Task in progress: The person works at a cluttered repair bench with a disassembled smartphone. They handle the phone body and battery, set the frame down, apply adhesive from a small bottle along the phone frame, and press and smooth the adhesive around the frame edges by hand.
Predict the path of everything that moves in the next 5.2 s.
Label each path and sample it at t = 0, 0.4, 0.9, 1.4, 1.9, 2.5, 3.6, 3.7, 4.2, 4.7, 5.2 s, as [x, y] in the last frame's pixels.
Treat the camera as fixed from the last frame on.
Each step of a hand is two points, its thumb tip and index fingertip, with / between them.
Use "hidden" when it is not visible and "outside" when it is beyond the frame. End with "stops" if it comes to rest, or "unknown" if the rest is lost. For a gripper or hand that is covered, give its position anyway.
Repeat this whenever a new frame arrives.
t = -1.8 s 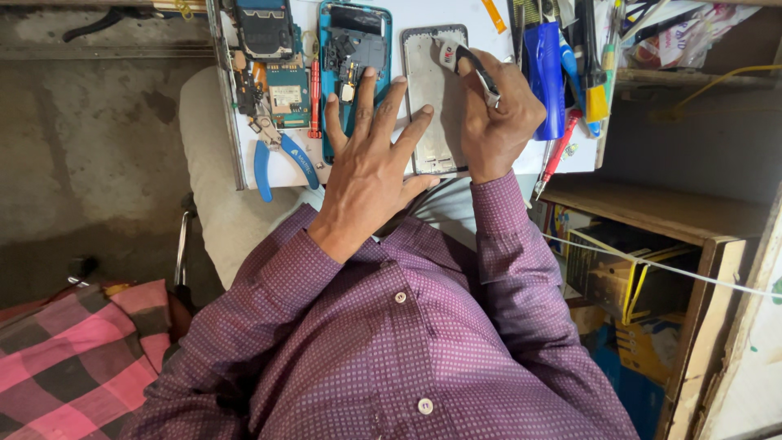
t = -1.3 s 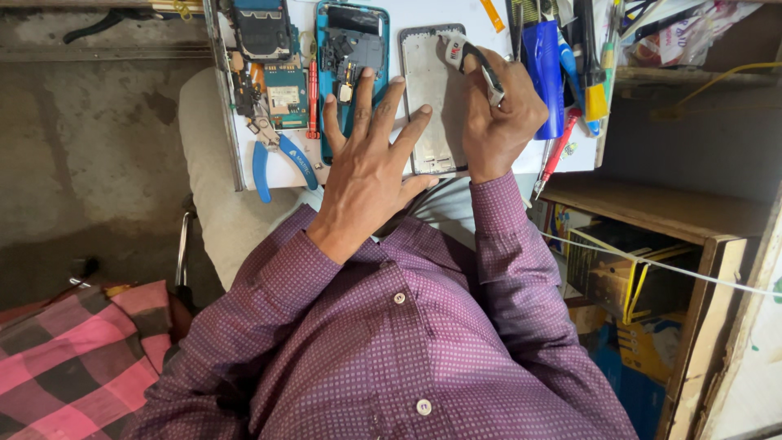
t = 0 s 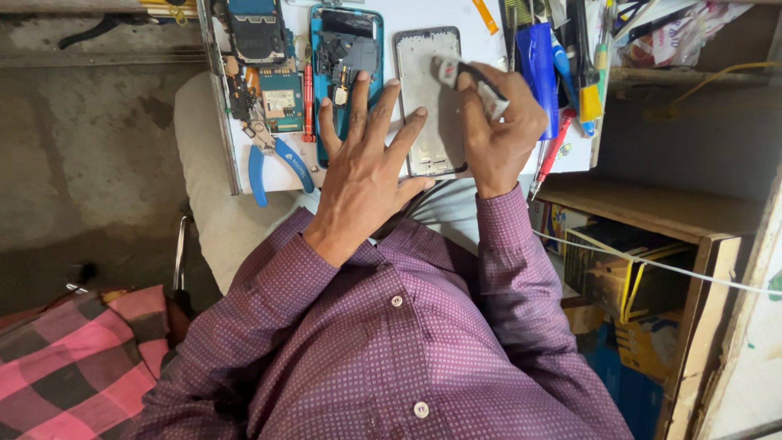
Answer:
black and white adhesive tube: [472, 83] [499, 75] [498, 61] [487, 57] [484, 54] [486, 54] [493, 54] [493, 54] [498, 55] stops
right hand: [470, 81]/[478, 69] [488, 69]/[494, 53] [492, 48]/[494, 45] [478, 45]/[481, 44] [476, 43]/[480, 41] [480, 43]/[484, 40] [486, 41]/[489, 36] [486, 40]/[489, 37] [493, 41]/[495, 34] [495, 41]/[497, 38] [496, 43]/[497, 41]

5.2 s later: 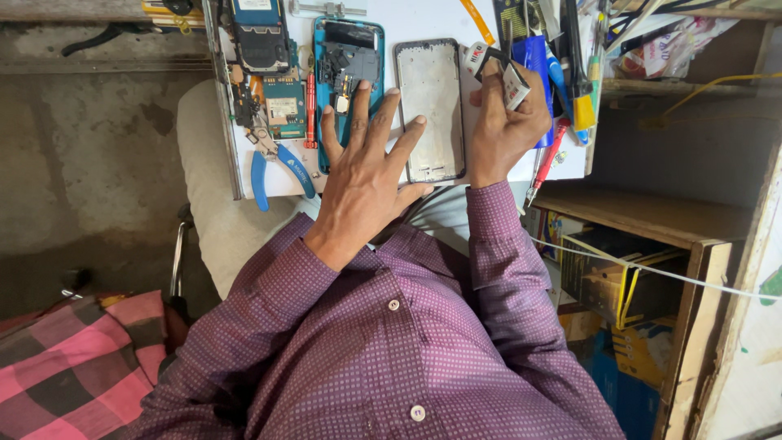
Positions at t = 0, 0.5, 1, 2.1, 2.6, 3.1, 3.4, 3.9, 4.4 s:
black and white adhesive tube: [497, 71] [499, 75] [531, 98] [518, 152] [489, 140] [483, 157] [498, 161] [533, 162] [507, 161]
left hand: [430, 192]/[419, 123] [431, 193]/[420, 123] [427, 193]/[420, 122] [395, 188]/[386, 160] [415, 137]/[382, 93] [414, 143]/[393, 95] [428, 171]/[398, 108] [438, 159]/[416, 81] [420, 158]/[420, 78]
right hand: [492, 55]/[494, 53] [492, 60]/[495, 59] [525, 86]/[544, 70] [513, 147]/[515, 135] [489, 135]/[485, 126] [484, 152]/[474, 138] [500, 159]/[492, 141] [537, 163]/[533, 136] [511, 158]/[501, 141]

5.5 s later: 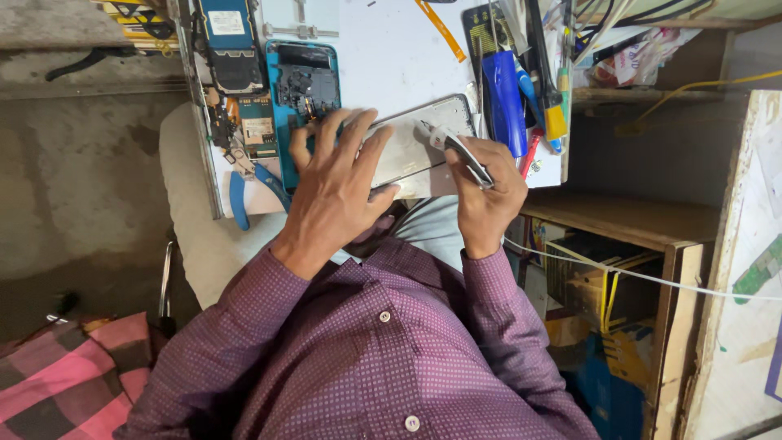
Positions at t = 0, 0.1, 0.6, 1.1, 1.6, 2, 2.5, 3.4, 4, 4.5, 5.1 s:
black and white adhesive tube: [458, 153] [453, 148] [451, 142] [450, 142] [450, 141] [453, 139] [456, 138] [461, 136] [464, 134] stops
left hand: [397, 192]/[387, 127] [393, 191]/[382, 137] [391, 189]/[381, 145] stops
right hand: [451, 155]/[461, 141] [447, 152]/[457, 136] [444, 145]/[452, 130] [442, 140]/[450, 129] [443, 141]/[451, 128] [445, 138]/[454, 127] [449, 140]/[457, 125] [454, 137]/[464, 125] [458, 135]/[468, 123] [464, 137]/[470, 122] [467, 135]/[474, 121]

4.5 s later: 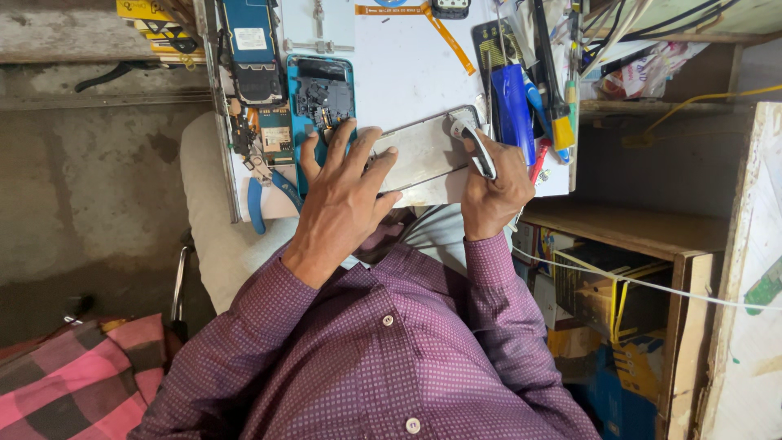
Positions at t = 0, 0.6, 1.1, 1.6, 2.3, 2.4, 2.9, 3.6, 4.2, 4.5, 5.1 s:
black and white adhesive tube: [475, 143] [479, 142] [481, 141] [487, 140] [487, 140] [486, 140] [480, 142] [477, 143] [470, 146] [467, 147] [460, 149]

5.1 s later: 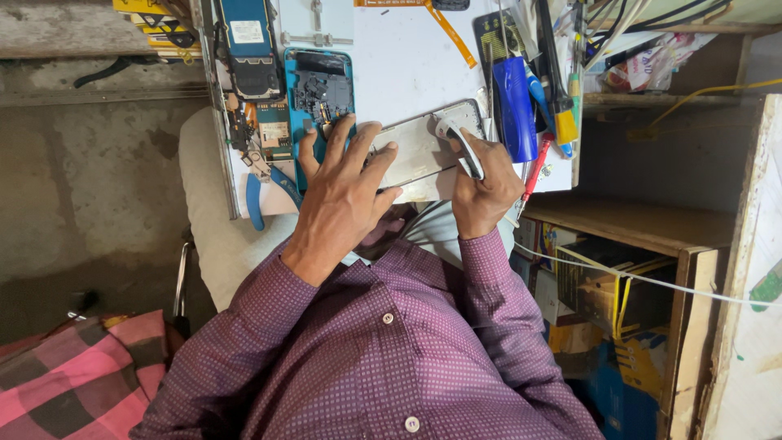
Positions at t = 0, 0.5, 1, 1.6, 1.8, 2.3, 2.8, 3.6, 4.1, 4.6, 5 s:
black and white adhesive tube: [461, 144] [455, 147] [451, 147] [457, 148] [485, 145] [485, 146] [439, 157] [453, 167] [436, 163] [426, 158] [425, 157]
left hand: [400, 193]/[390, 149] [399, 192]/[390, 149] [400, 192]/[391, 150] [399, 192]/[391, 149] [398, 192]/[391, 149] [427, 198]/[412, 157] [441, 186]/[425, 186] [386, 201]/[362, 144] [389, 193]/[375, 137] [388, 192]/[373, 128] [389, 192]/[373, 131]
right hand: [466, 150]/[467, 130] [461, 158]/[459, 131] [453, 155]/[455, 132] [455, 150]/[466, 130] [489, 143]/[500, 118] [514, 156]/[497, 140] [464, 174]/[444, 157] [447, 170]/[457, 154] [429, 165]/[439, 144] [421, 161]/[429, 140] [423, 161]/[428, 139]

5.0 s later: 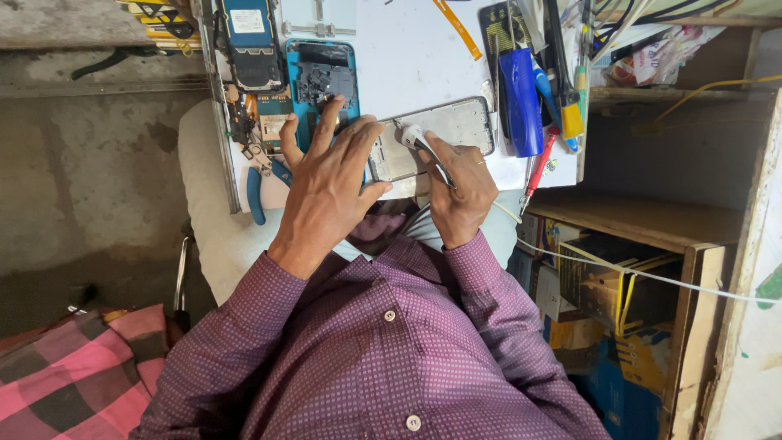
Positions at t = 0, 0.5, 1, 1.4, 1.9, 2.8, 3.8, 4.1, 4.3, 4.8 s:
black and white adhesive tube: [428, 152] [427, 150] [429, 150] [432, 149] [435, 149] [439, 148] [446, 145] stops
left hand: [391, 186]/[375, 124] [390, 186]/[375, 132] [392, 187]/[378, 138] stops
right hand: [425, 155]/[431, 133] [430, 161]/[431, 132] [434, 161]/[434, 131] [436, 159]/[436, 130] [441, 162]/[439, 131] [445, 161]/[443, 129] [451, 158]/[452, 128] [452, 161]/[450, 128] [452, 162]/[450, 128] [459, 163]/[456, 128]

